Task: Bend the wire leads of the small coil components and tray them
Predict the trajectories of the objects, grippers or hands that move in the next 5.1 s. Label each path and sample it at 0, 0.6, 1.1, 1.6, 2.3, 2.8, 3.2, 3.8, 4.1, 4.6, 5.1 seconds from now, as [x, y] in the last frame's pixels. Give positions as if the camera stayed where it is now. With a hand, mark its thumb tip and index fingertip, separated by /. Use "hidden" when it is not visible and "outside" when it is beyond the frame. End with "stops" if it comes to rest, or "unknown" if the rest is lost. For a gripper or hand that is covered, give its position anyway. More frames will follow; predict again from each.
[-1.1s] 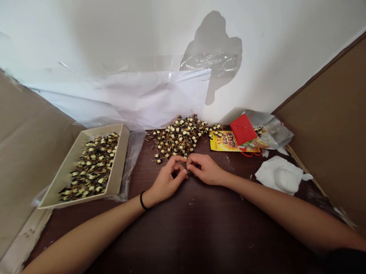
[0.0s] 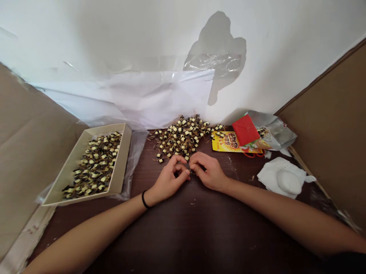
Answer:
right hand: [191, 164]/[193, 171] [188, 167]/[192, 173] [186, 169]/[190, 174] [189, 165]/[186, 159] [189, 171]/[187, 160] [189, 171]/[186, 162] [189, 164]/[188, 168] [189, 164]/[191, 165] [189, 164]/[190, 165] [188, 165]/[189, 166] [187, 169]/[189, 169]

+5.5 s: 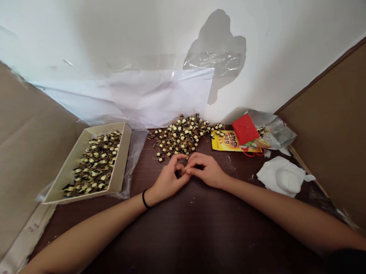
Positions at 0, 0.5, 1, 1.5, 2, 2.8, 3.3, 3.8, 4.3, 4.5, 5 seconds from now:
left hand: [191, 173]/[187, 159] [187, 165]/[183, 155] [189, 168]/[186, 156] [190, 169]/[187, 157] [190, 169]/[187, 158] [190, 170]/[187, 159] [190, 170]/[188, 160] [190, 171]/[188, 159] [189, 168]/[186, 157] [189, 165]/[184, 155] [184, 161]/[187, 153]
right hand: [186, 170]/[186, 172] [191, 166]/[185, 160] [189, 165]/[188, 162] [188, 168]/[189, 166] [187, 168]/[189, 166] [188, 169]/[188, 166] [188, 169]/[188, 167] [187, 169]/[188, 167] [188, 166]/[187, 165] [187, 168]/[184, 164] [188, 166]/[182, 162]

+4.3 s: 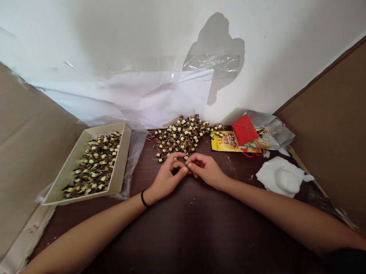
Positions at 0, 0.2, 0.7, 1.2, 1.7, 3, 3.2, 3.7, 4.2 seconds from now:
left hand: [189, 168]/[185, 157] [189, 166]/[183, 155] [184, 161]/[186, 153] [184, 164]/[187, 153] [184, 162]/[185, 154] [185, 162]/[184, 156] [185, 161]/[186, 159] [187, 165]/[185, 157] [187, 164]/[185, 157]
right hand: [188, 166]/[187, 166] [187, 168]/[184, 164] [188, 166]/[181, 163] [186, 169]/[181, 153] [188, 167]/[184, 152] [191, 165]/[187, 169] stops

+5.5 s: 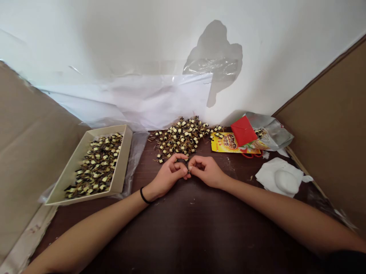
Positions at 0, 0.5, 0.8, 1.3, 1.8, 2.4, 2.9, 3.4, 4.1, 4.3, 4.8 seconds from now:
small yellow coil component with wire leads: [188, 170] [189, 170] [189, 169] [189, 172] [188, 174] [189, 175] [190, 172] [189, 171] [188, 171] [185, 164] [190, 161]
left hand: [189, 169]/[187, 160] [190, 169]/[187, 160] [190, 168]/[187, 160] [191, 171]/[188, 162] [192, 174]/[189, 163] [194, 177]/[190, 163] [190, 172]/[190, 157] [190, 172]/[190, 157] [190, 172]/[190, 156] [186, 165]/[186, 151] [184, 160]/[187, 152]
right hand: [188, 168]/[190, 171] [189, 165]/[191, 170] [192, 164]/[192, 170] [189, 166]/[191, 172] [188, 168]/[190, 174] [187, 171]/[187, 176] [188, 168]/[187, 165] [188, 170]/[187, 165] [188, 170]/[187, 164] [189, 164]/[187, 154] [191, 160]/[187, 159]

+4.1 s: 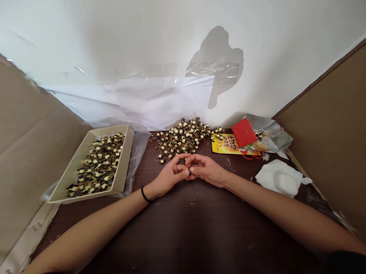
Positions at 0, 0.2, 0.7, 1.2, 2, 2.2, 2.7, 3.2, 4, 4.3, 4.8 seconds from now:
small yellow coil component with wire leads: [189, 171] [186, 165] [191, 161] [188, 165] [189, 165] [190, 162] [190, 163] [189, 162] [187, 165] stops
left hand: [191, 172]/[191, 157] [187, 165]/[188, 152] [185, 160]/[188, 153] [185, 162]/[184, 160] [187, 165]/[185, 172] [185, 162]/[184, 169] [189, 168]/[188, 175] [184, 162]/[185, 160] [187, 166]/[184, 160] stops
right hand: [189, 170]/[188, 164] [191, 164]/[188, 155] [192, 160]/[188, 160] [190, 164]/[187, 163] [190, 166]/[187, 164] [191, 161]/[188, 160] [193, 163]/[188, 159] [192, 164]/[187, 159] [189, 163]/[188, 163] [187, 169]/[188, 165] [187, 166]/[189, 167]

